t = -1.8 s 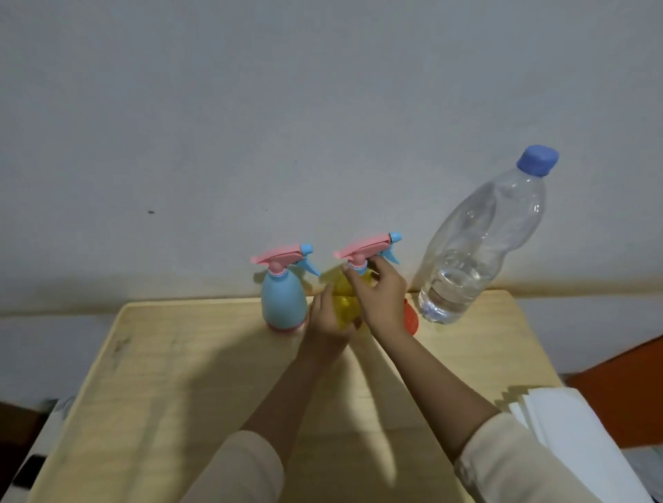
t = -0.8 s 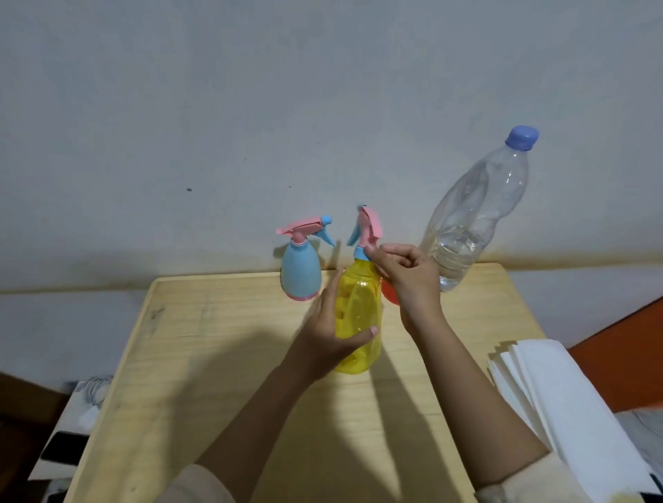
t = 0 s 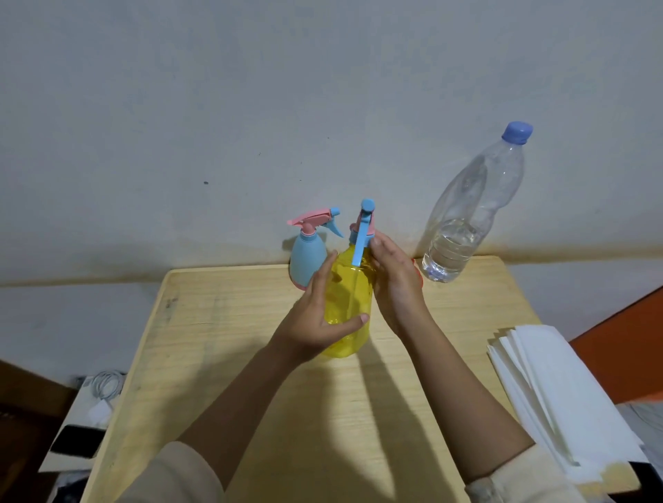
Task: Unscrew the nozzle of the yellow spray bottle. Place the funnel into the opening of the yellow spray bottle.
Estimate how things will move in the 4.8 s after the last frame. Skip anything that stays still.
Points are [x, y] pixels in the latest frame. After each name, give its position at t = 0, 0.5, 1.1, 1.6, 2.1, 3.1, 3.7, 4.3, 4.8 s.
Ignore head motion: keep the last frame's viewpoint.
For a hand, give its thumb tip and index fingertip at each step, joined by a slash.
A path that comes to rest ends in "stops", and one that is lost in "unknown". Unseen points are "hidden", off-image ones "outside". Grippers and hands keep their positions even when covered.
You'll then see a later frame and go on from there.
yellow spray bottle body: [348, 302] [342, 305] [315, 304] [321, 300] [308, 303] [302, 315] [304, 318] [307, 313] [311, 320]
pink and blue spray nozzle with tube: [365, 225] [382, 222] [463, 155] [375, 304] [352, 312] [351, 320] stops
red plastic funnel: [418, 276] [418, 276] [418, 276] [418, 276] [418, 276] [389, 268] [394, 262] [335, 265] [300, 269]
left hand: [367, 314]/[336, 249] [362, 320]/[331, 251] [333, 321]/[304, 268] [341, 318]/[309, 274] [334, 317]/[293, 280] [322, 326]/[282, 287] [328, 327]/[285, 289] [325, 320]/[289, 285] [319, 329]/[292, 293]
right hand: [365, 241]/[356, 229] [351, 236]/[346, 233] [422, 165]/[417, 165] [365, 327]/[375, 329] [349, 328]/[355, 333] [376, 284]/[399, 263] [386, 272]/[400, 262] [315, 281]/[328, 230] [280, 286]/[295, 240]

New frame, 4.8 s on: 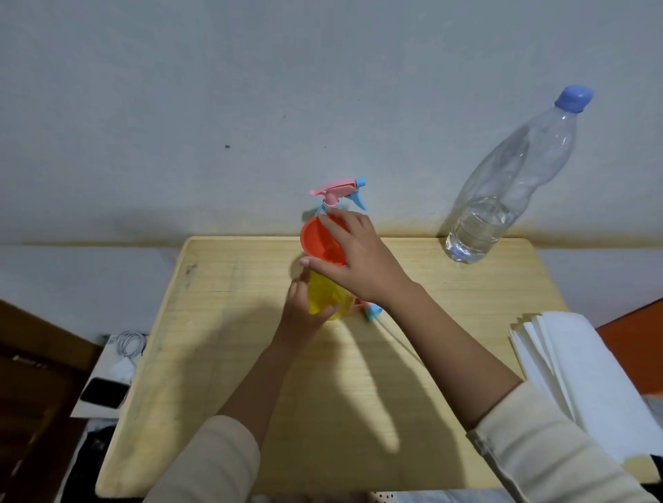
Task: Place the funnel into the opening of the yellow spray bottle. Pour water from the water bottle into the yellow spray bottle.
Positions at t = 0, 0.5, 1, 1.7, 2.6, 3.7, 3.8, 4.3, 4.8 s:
clear plastic water bottle: [513, 183] [513, 183] [513, 183] [534, 210] [560, 325] [559, 331] [551, 329] stops
blue bottle cap: [574, 99] [574, 99] [574, 99] [589, 131] [656, 244] outside outside outside [415, 356]
left hand: [338, 302]/[311, 265] [342, 302]/[313, 279] [546, 174]/[508, 143] [581, 196]/[537, 145] [640, 307]/[606, 235] outside outside/[658, 239] outside [424, 361]/[416, 342]
right hand: [302, 256]/[318, 209] [321, 250]/[338, 208] [492, 221]/[541, 193] [494, 238]/[525, 221] [520, 334]/[600, 286] [534, 314]/[613, 255] [527, 315]/[601, 254] [528, 315]/[607, 252] [524, 314]/[614, 270]

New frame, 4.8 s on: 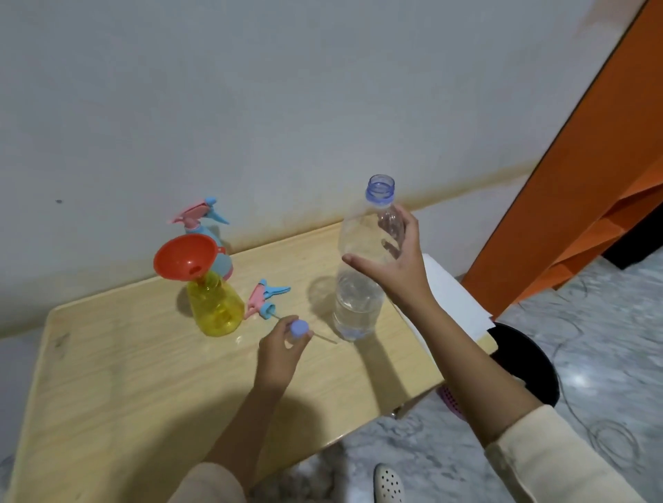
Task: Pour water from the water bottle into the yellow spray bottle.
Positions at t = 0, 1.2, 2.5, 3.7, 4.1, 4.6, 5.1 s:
clear plastic water bottle: [367, 264] [308, 242] [329, 259] [330, 254] [331, 255] [333, 258] [335, 253]
blue bottle cap: [298, 329] [301, 351] stops
left hand: [312, 332]/[302, 319] [319, 228]/[247, 201] [265, 250]/[219, 255] [254, 249]/[218, 254] [254, 251]/[218, 258] [258, 252]/[219, 258] [261, 247]/[217, 251]
right hand: [344, 259]/[387, 208] [318, 294]/[328, 229] [351, 284]/[309, 223] [348, 276]/[304, 219] [348, 279]/[303, 220] [349, 284]/[306, 223] [349, 277]/[305, 219]

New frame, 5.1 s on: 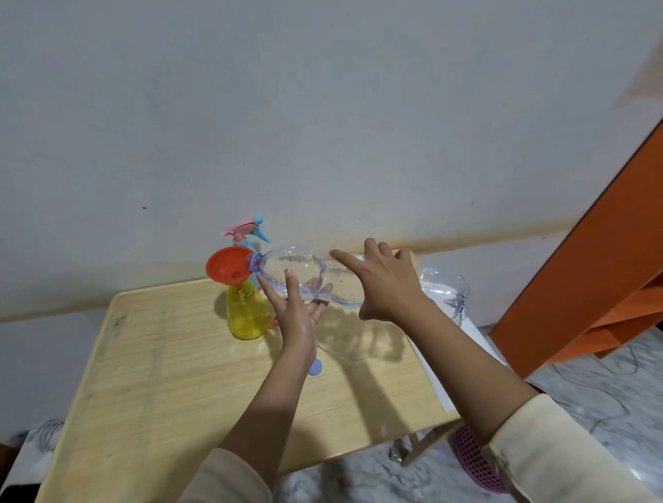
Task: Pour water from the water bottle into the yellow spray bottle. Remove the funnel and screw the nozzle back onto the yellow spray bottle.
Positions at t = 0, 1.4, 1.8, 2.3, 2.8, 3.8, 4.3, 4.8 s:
clear plastic water bottle: [355, 279] [398, 259] [403, 260] [398, 264] stops
left hand: [293, 265]/[257, 264] [417, 257]/[394, 212] [419, 260]/[399, 215] [342, 296]/[338, 280] [242, 308]/[225, 289] [250, 302]/[238, 280] stops
right hand: [365, 302]/[333, 247] [374, 296]/[401, 252] [377, 297]/[403, 257] [374, 313]/[400, 289] [213, 287]/[258, 241] [205, 276]/[243, 235] [205, 279]/[242, 237] [207, 284]/[242, 242]

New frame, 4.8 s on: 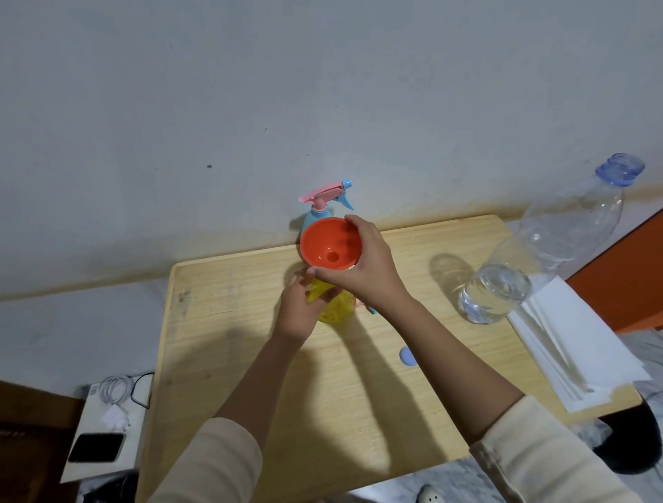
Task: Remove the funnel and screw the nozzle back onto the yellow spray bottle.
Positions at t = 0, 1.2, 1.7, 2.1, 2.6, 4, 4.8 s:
yellow spray bottle body: [330, 298] [325, 297] [312, 306] [312, 309] [314, 311] [315, 311] [323, 295]
pink and blue spray nozzle with tube: [365, 305] [365, 305] [365, 289] [361, 239] [330, 152] [316, 213] [343, 219]
red plastic funnel: [330, 245] [420, 289] [440, 300] stops
left hand: [342, 284]/[330, 261] [332, 298]/[314, 269] [316, 310]/[300, 281] [317, 310]/[299, 281] [319, 312]/[301, 283] [320, 311]/[301, 281] [328, 320]/[305, 268]
right hand: [309, 269]/[344, 213] [399, 300]/[435, 262] [369, 302]/[371, 299] [357, 254]/[355, 249] [324, 181]/[313, 170] [304, 243]/[301, 233] [338, 238]/[329, 230]

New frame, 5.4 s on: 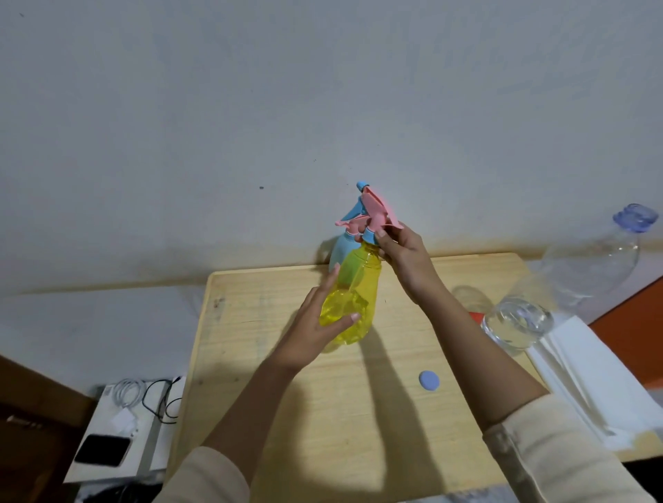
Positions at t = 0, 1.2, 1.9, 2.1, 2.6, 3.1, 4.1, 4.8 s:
yellow spray bottle body: [352, 295] [380, 284] [383, 277] [382, 279] [382, 275] [379, 277] [378, 278] [363, 318]
pink and blue spray nozzle with tube: [375, 211] [424, 193] [428, 184] [420, 193] [398, 175] [411, 181] [412, 178] [366, 231]
left hand: [359, 314]/[339, 264] [391, 305]/[364, 247] [396, 298]/[368, 240] [397, 297]/[370, 240] [392, 298]/[368, 239] [387, 296]/[366, 239] [400, 312]/[365, 232] [401, 342]/[334, 288]
right hand: [376, 230]/[365, 221] [402, 216]/[387, 211] [413, 205]/[400, 190] [393, 213]/[410, 197] [394, 202]/[411, 205] [388, 211]/[403, 205] [395, 204]/[380, 201] [370, 264]/[375, 250]

